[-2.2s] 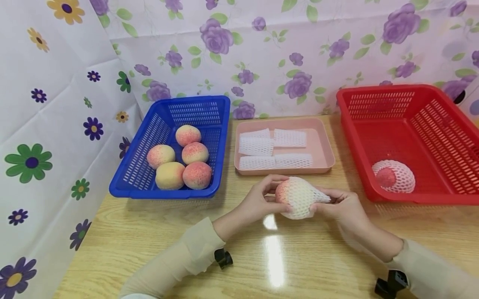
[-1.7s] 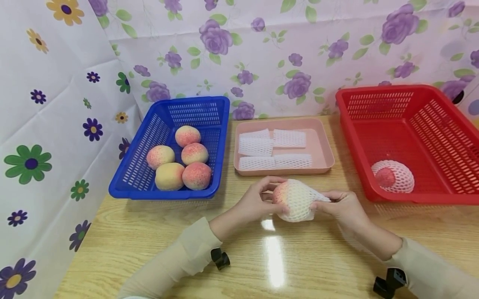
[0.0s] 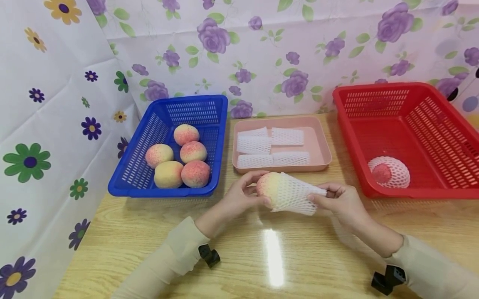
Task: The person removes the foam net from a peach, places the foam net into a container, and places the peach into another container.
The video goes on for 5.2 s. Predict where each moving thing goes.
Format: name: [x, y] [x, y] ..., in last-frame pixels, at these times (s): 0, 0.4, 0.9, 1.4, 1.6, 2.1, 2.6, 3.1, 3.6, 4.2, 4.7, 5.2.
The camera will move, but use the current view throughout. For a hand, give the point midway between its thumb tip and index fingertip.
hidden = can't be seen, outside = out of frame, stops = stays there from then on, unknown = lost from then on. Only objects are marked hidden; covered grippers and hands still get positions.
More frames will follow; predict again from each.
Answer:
yellow-pink peach: [274, 191] [270, 190] [264, 194] [256, 196] [248, 190] [219, 153] [196, 104] [198, 94] [202, 104] [207, 121] [208, 130] [209, 134]
white foam net: [298, 194] [301, 195] [305, 198] [312, 189] [314, 179] [311, 144] [301, 117] [298, 117] [292, 129] [287, 136] stops
left hand: [266, 185] [262, 184] [257, 188] [250, 190] [242, 184] [210, 147] [189, 102] [191, 93] [197, 103] [203, 118] [205, 128] [206, 132]
right hand: [305, 193] [306, 190] [311, 187] [317, 174] [318, 162] [317, 131] [312, 111] [307, 115] [304, 125] [298, 136] [297, 140] [298, 136]

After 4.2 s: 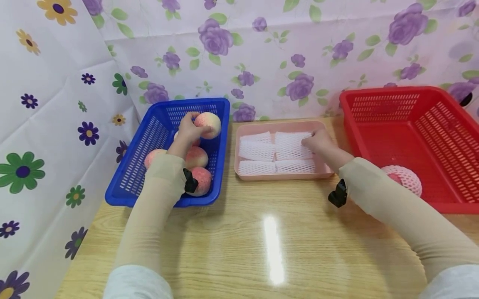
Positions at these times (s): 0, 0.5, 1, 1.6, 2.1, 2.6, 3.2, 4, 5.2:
yellow-pink peach: [208, 125] [209, 135] stops
left hand: [203, 122] [206, 132] [207, 136] [201, 130] [204, 121] [221, 116] [258, 117] [324, 139] [363, 163]
right hand: [302, 141] [301, 145] [303, 141] [304, 135] [306, 132] [328, 130] [367, 142] [399, 168] [390, 180]

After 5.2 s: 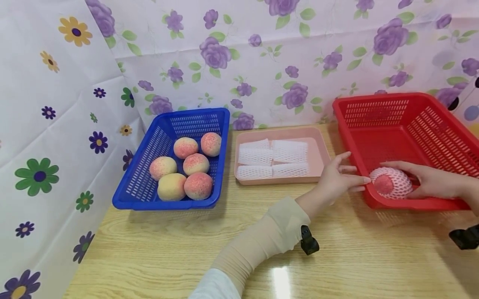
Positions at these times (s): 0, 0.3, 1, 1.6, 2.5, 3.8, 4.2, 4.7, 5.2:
yellow-pink peach: [388, 184] [387, 182] [386, 181] [393, 172] [388, 166] [335, 195] [311, 206] [293, 214] [287, 219]
white foam net: [394, 183] [391, 183] [388, 181] [395, 174] [393, 172] [331, 205] [310, 212] [291, 216] [285, 219]
left hand: [355, 164] [355, 165] [355, 164] [356, 165] [361, 163] [320, 192] [299, 202] [283, 207] [279, 213]
right hand: [383, 181] [382, 181] [380, 180] [388, 168] [385, 160] [331, 186] [308, 196] [290, 204] [284, 211]

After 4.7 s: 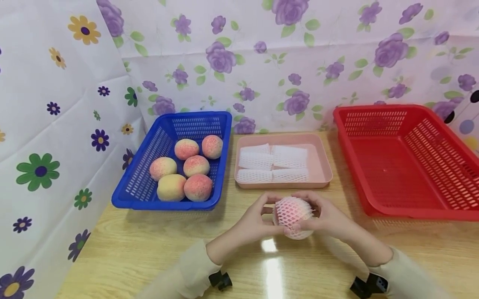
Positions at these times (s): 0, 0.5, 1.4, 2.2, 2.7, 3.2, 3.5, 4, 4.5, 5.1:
yellow-pink peach: [293, 218] [287, 224] [284, 222] [283, 222] [284, 220] stops
white foam net: [294, 218] [288, 224] [285, 222] [284, 221] [286, 218] [289, 218] stops
right hand: [289, 209] [284, 215] [284, 217] [284, 216] [287, 214] [290, 215] [286, 215] [289, 214] stops

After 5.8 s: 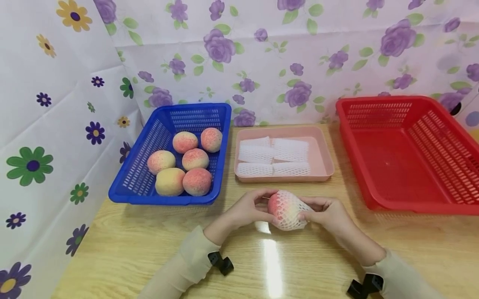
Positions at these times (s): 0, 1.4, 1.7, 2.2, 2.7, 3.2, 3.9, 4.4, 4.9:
yellow-pink peach: [286, 210] [278, 202] [273, 198] [266, 193] [255, 194] [205, 170] [175, 147] [177, 151] hidden
white foam net: [293, 210] [293, 204] [294, 202] [306, 200] [316, 191] [321, 157] [295, 141] [291, 151] hidden
left hand: [275, 203] [271, 196] [267, 191] [261, 187] [247, 189] [199, 167] [171, 142] [172, 146] unknown
right hand: [292, 205] [300, 203] [303, 201] [310, 191] [323, 180] [325, 142] [302, 132] [298, 142] unknown

